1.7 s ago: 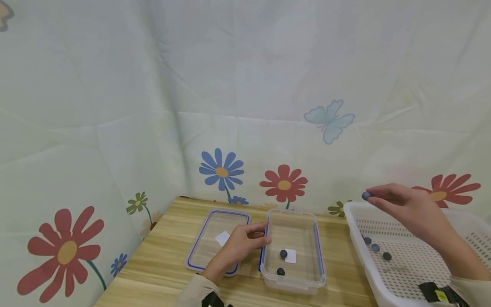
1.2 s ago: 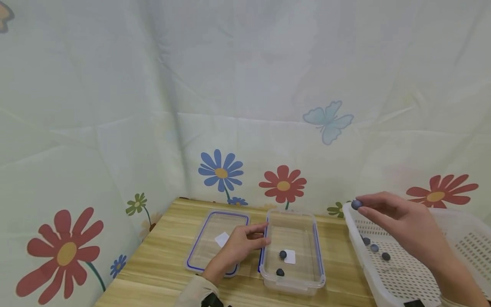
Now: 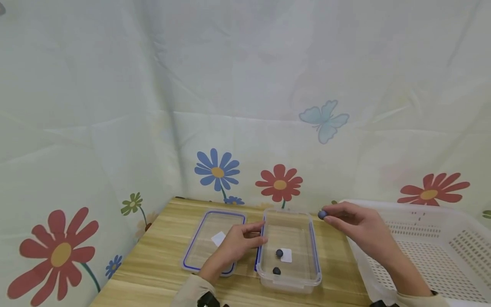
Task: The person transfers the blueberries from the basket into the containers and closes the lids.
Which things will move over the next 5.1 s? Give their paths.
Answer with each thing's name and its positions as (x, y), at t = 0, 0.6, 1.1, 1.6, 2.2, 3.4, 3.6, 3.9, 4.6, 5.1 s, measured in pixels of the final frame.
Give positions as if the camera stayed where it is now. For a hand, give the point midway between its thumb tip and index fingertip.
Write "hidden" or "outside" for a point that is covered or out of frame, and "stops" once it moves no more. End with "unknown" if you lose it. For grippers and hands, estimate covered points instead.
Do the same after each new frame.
blueberry: (322, 215) (297, 227) (287, 242) (283, 249) (278, 260) stops
right hand: (316, 214) (291, 227) (280, 240) (277, 246) (277, 246) (285, 234) (291, 229) (302, 221) (326, 197) (337, 192)

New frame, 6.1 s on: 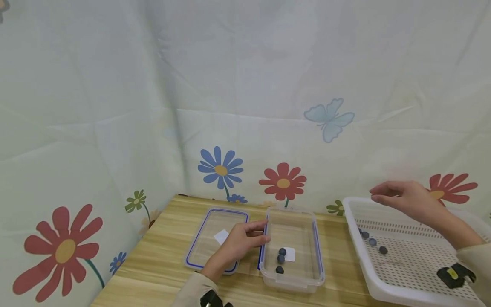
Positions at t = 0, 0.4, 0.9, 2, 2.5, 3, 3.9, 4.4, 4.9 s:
dark blueberry: (383, 250) (383, 250) (383, 250) (382, 246) (383, 247) (383, 232) (376, 193) (367, 190) (353, 195)
right hand: (363, 195) (369, 202) (369, 219) (373, 244) (374, 245) (373, 232) (367, 197) (360, 193) (346, 198)

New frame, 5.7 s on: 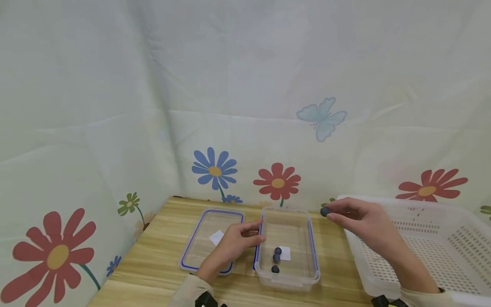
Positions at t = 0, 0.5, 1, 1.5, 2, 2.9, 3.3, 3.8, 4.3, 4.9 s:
dark blueberry: (325, 211) (309, 221) (292, 237) (286, 247) (285, 249) (287, 256) (291, 256) (295, 257) (301, 258) (301, 258)
right hand: (320, 211) (304, 221) (287, 234) (280, 244) (279, 247) (278, 248) (279, 246) (279, 240) (296, 221) (320, 198)

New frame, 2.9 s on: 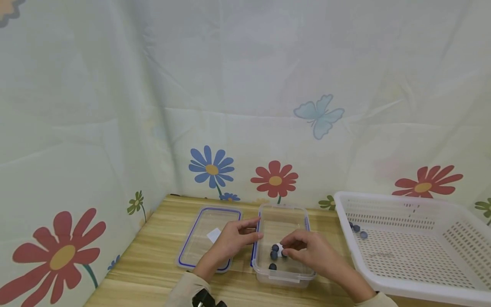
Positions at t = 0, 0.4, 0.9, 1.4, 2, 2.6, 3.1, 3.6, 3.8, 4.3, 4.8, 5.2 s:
dark blueberry: (285, 253) (288, 254) (293, 255) (298, 255) stops
right hand: (276, 246) (276, 244) (276, 238) (293, 219) (317, 196) (339, 179) (352, 181) (352, 194) (351, 201) (352, 216) (354, 226) (353, 231)

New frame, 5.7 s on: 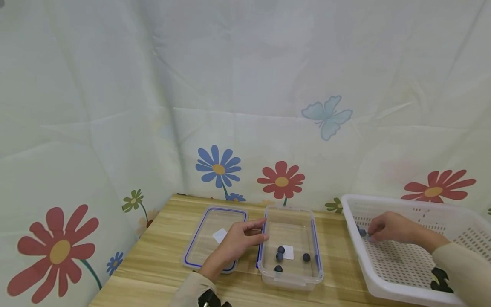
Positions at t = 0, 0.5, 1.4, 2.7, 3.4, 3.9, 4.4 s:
light blue blueberry: (371, 238) (371, 228) (368, 196) (346, 200) (329, 216) (308, 230) (297, 244)
right hand: (360, 235) (360, 226) (359, 196) (340, 204) (320, 217) (299, 231) (287, 243)

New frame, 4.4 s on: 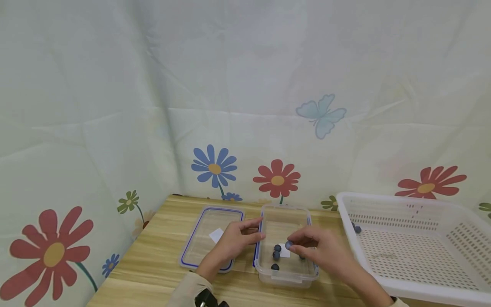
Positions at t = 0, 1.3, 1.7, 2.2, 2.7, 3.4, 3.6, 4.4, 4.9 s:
light blue blueberry: (289, 245) (292, 263) stops
right hand: (282, 242) (279, 248) (280, 244) (286, 234) (306, 212) (332, 182) (338, 182) (348, 192) (351, 204)

